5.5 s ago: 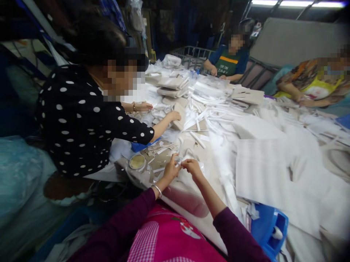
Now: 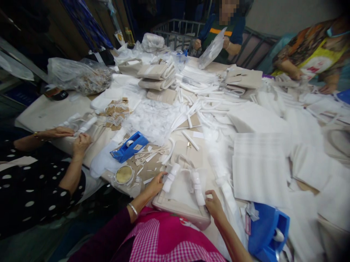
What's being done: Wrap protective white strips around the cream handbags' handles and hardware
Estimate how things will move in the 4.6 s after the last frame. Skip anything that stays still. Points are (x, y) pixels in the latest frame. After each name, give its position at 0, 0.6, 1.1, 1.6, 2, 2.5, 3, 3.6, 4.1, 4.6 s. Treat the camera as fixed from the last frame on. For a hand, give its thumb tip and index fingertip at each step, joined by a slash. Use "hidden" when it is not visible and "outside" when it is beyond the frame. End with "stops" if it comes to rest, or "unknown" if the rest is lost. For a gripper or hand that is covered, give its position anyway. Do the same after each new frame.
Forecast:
cream handbag with buckle flap: (183, 189) (183, 188) (183, 169) (183, 200) (185, 201) (200, 207) (236, 202) (230, 219) outside (187, 211)
left hand: (167, 186)/(167, 175) (158, 181)/(163, 174) unknown
right hand: (205, 202)/(206, 196) (211, 195)/(213, 192) (200, 167)/(199, 164) (197, 192)/(197, 188) (201, 195)/(202, 183) (220, 201)/(225, 186) (222, 217)/(232, 199) (251, 198)/(241, 188) outside/(264, 242) (187, 174)/(184, 160)

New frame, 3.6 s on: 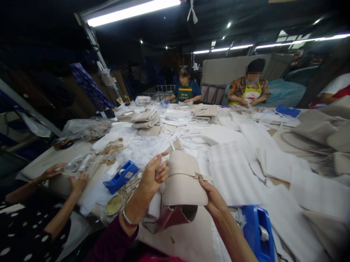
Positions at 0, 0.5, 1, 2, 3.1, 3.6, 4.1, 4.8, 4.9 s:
cream handbag with buckle flap: (180, 191) (184, 208) (156, 195) (173, 200) (175, 202) (175, 197) (174, 199) (171, 198) (169, 196)
left hand: (162, 156)/(167, 154) (169, 168)/(179, 163) (144, 178)/(154, 164) (163, 164)/(165, 162) (176, 188)/(176, 189) (116, 254)/(115, 254) (125, 242)/(126, 243) (152, 221)/(157, 214) unknown
right hand: (198, 179)/(195, 176) (193, 204)/(190, 189) (153, 167)/(154, 162) (192, 203)/(194, 197) (176, 194)/(178, 182) (177, 194)/(178, 182) (179, 191)/(178, 184) (155, 217)/(153, 226) (155, 215)/(154, 223)

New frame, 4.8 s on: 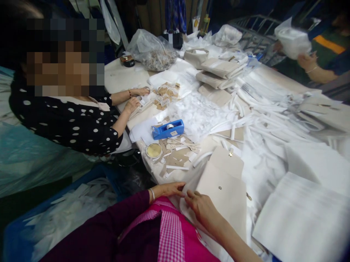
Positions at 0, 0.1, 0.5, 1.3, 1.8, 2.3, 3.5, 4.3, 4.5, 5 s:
cream handbag with buckle flap: (218, 198) (218, 197) (216, 191) (207, 191) (209, 192) (209, 191) (213, 193) (209, 192) stops
right hand: (194, 202)/(188, 205) (195, 200)/(189, 204) (196, 189)/(193, 193) (188, 183)/(185, 183) (192, 183)/(187, 180) (197, 184)/(197, 179) (229, 200)/(227, 197) (237, 191)/(233, 192) (235, 191)/(231, 192) (230, 191)/(227, 194)

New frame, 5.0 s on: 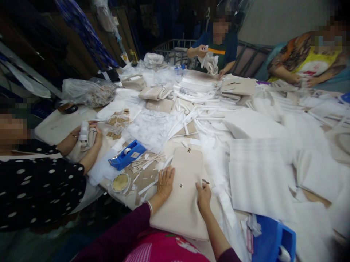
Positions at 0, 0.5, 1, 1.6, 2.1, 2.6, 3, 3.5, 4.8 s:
left hand: (170, 179)/(176, 170) (186, 194)/(191, 181) (187, 194)/(189, 176) (182, 185)/(186, 177) (181, 181)/(182, 178) (182, 182)/(180, 176) (183, 182)/(181, 177) (182, 186)/(182, 177) (182, 186)/(180, 179)
right hand: (198, 183)/(199, 186) (201, 185)/(204, 178) (195, 174)/(194, 164) (196, 177)/(190, 173) (200, 195)/(191, 189) (188, 185)/(186, 184) (183, 185)/(182, 185) (186, 186)/(184, 184) (183, 187)/(183, 191)

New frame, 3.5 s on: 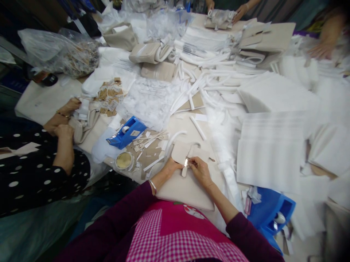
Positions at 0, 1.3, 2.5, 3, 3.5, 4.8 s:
left hand: (188, 165)/(187, 156) (187, 165)/(185, 158) (188, 166)/(187, 161) (188, 166)/(187, 165) (188, 166)/(186, 163) (182, 165)/(182, 163)

